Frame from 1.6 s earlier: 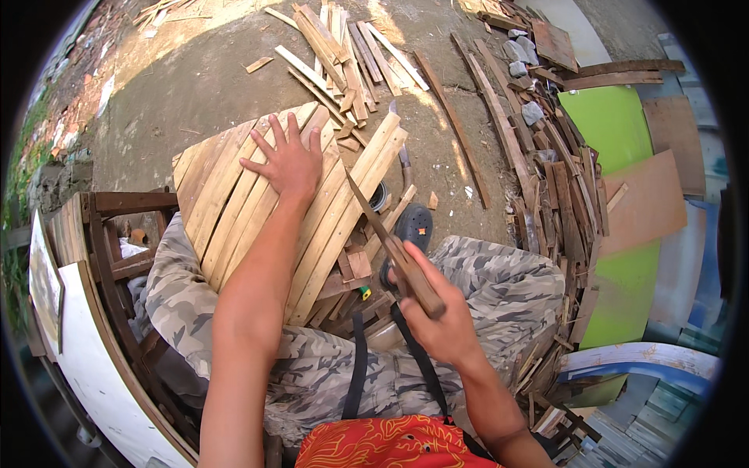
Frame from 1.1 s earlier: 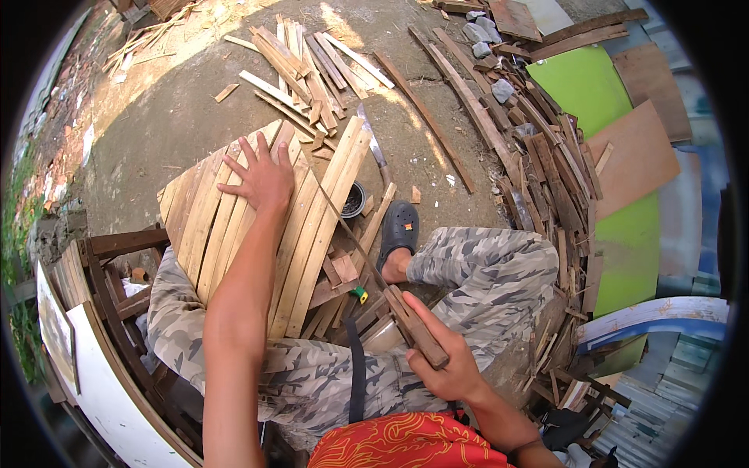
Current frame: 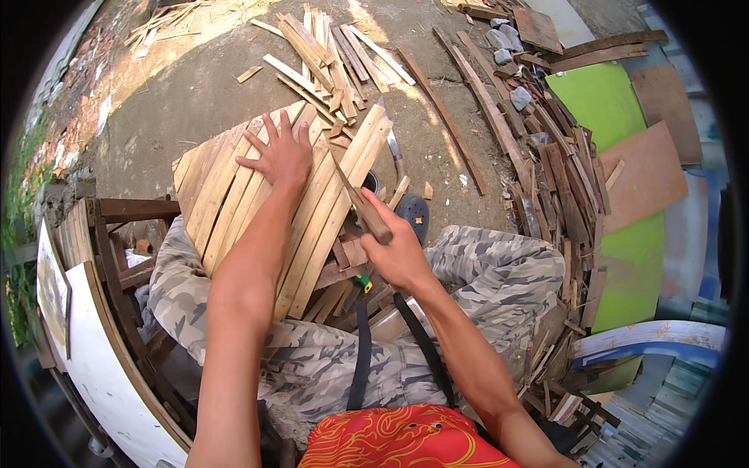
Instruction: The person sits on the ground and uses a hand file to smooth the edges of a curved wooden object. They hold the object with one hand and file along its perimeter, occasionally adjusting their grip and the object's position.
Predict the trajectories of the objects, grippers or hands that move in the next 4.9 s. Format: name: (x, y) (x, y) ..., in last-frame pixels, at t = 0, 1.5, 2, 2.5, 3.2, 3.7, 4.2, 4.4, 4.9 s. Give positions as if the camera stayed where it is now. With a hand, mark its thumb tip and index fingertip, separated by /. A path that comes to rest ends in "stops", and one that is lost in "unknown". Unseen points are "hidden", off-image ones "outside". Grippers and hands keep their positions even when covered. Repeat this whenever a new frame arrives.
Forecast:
hand saw with wooden handle: (357, 201) (391, 253) (388, 264) (360, 207) (382, 254) (373, 238) (343, 184) (385, 269) (460, 281)
right hand: (369, 242)/(371, 191) (416, 321)/(413, 265) (413, 329)/(412, 275) (377, 263)/(378, 213) (406, 327)/(407, 274) (390, 301)/(392, 243) (350, 232)/(358, 183) (415, 351)/(420, 294) (490, 380)/(502, 324)

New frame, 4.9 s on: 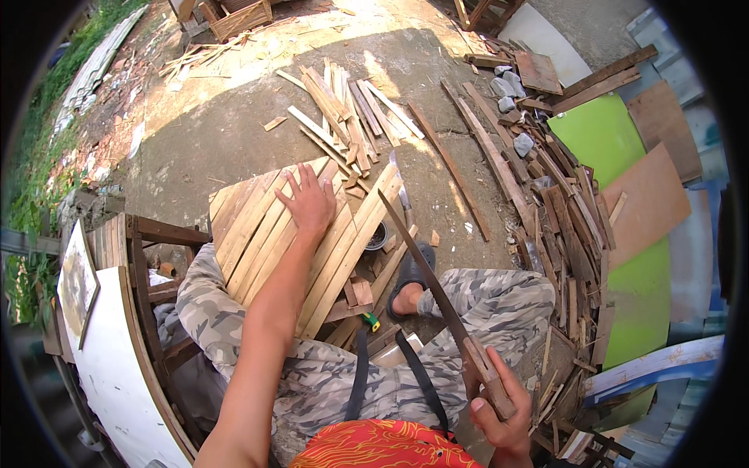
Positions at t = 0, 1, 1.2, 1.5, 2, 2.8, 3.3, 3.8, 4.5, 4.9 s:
hand saw with wooden handle: (446, 308) (385, 263) (366, 225) (361, 233) (383, 275) (363, 230) (355, 211) (373, 242) (366, 226) (396, 304)
left hand: (332, 185)/(310, 167) (324, 225)/(297, 204) (331, 221)/(298, 203) stops
right hand: (473, 396)/(484, 347) (401, 326)/(408, 285) (372, 253)/(377, 223) (365, 262)/(372, 228) (396, 338)/(406, 286) (366, 256)/(371, 226) (357, 237)/(364, 214) (390, 276)/(389, 247) (372, 261)/(378, 238) (414, 360)/(418, 315)

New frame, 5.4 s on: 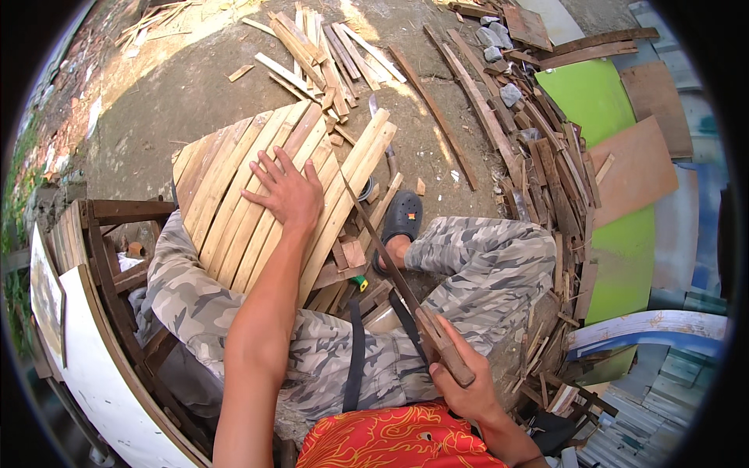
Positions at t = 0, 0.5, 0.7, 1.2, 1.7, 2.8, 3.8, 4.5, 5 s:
hand saw with wooden handle: (396, 276) (365, 211) (393, 257) (388, 249) (354, 194) (348, 170) (366, 221) (361, 204) (385, 250)
right hand: (428, 345)/(429, 296) (380, 253)/(379, 208) (415, 309)/(417, 257) (400, 299)/(403, 249) (363, 234)/(365, 199) (346, 189)/(344, 170) (379, 274)/(381, 239) (370, 246)/(372, 211) (401, 310)/(402, 265)

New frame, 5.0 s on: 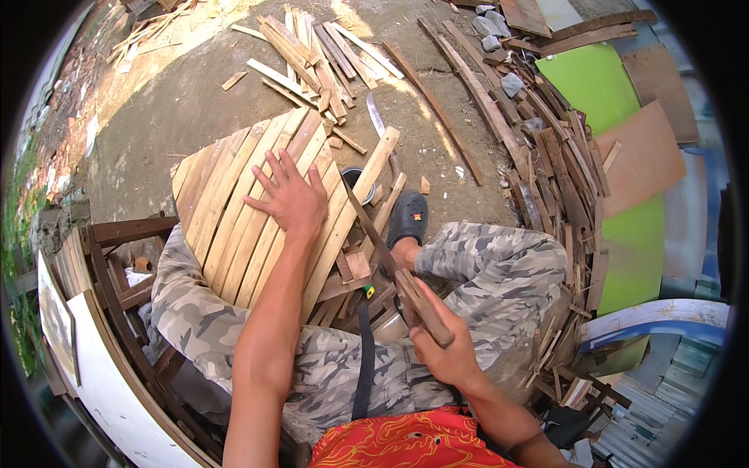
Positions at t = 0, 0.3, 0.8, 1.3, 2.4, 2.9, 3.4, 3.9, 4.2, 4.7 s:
hand saw with wooden handle: (390, 260) (350, 197) (350, 177) (407, 273) (453, 154) (505, 125) (499, 125) (490, 122) stops
short wooden slat offcut: hidden hidden hidden hidden hidden hidden (456, 171) (356, 149) (355, 145) (368, 117)
left hand: (310, 167)/(278, 151) (307, 166)/(276, 150) (307, 167)/(274, 150) (305, 170)/(278, 152) (330, 160)/(333, 146) (338, 176)/(333, 180) (409, 141)/(402, 158) (350, 160)/(333, 159) (349, 158)/(333, 157) (369, 112)/(357, 136)
right hand: (408, 321)/(408, 274) (354, 229)/(361, 192) (344, 210)/(352, 178) (436, 349)/(438, 302) (456, 208)/(468, 167) (503, 170)/(512, 139) (503, 170)/(504, 144) (495, 168)/(499, 142) (492, 169)/(496, 144) (491, 170)/(494, 146)

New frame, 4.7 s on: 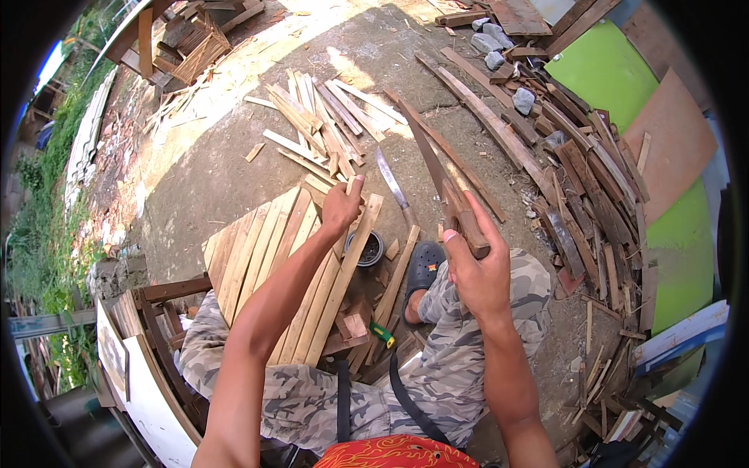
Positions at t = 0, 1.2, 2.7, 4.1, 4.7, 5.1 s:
hand saw with wooden handle: (442, 181) (422, 191) (409, 190) hidden (327, 173) (341, 186)
left hand: (360, 177)/(358, 199) (365, 204)/(355, 208) (306, 228)/(300, 216) (233, 282)/(242, 297) (220, 292)/(233, 313) (230, 290)/(214, 297)
right hand: (449, 233)/(462, 199) (426, 236)/(442, 197) (422, 236)/(434, 200) (376, 225)/(391, 209) (341, 217)/(347, 194) (352, 223)/(367, 182)

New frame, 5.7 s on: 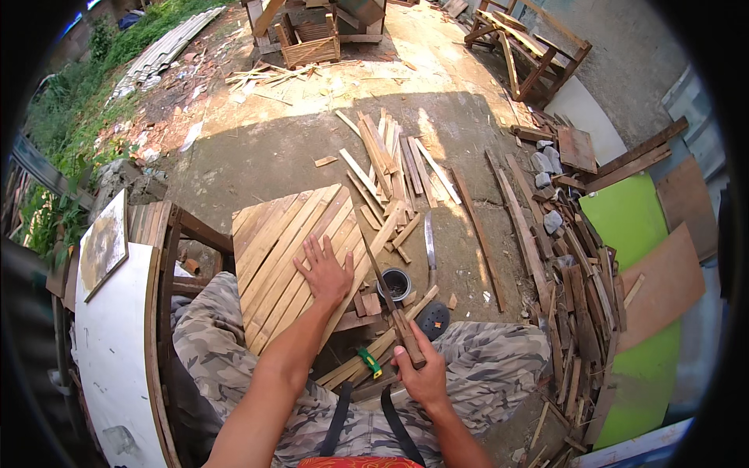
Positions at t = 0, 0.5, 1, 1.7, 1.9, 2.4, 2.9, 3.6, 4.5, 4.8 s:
hand saw with wooden handle: (390, 301) (388, 313) (372, 264) (387, 302) (380, 289) (395, 330) (386, 314) (391, 329) (365, 230) (394, 316)
right hand: (398, 350)/(410, 323) (394, 365)/(408, 333) (380, 306)/(388, 278) (399, 356)/(406, 328) (393, 327)/(398, 297) (408, 388)/(415, 356) (399, 371)/(405, 340) (403, 391)/(412, 360) (369, 259)/(375, 236) (409, 375)/(415, 341)

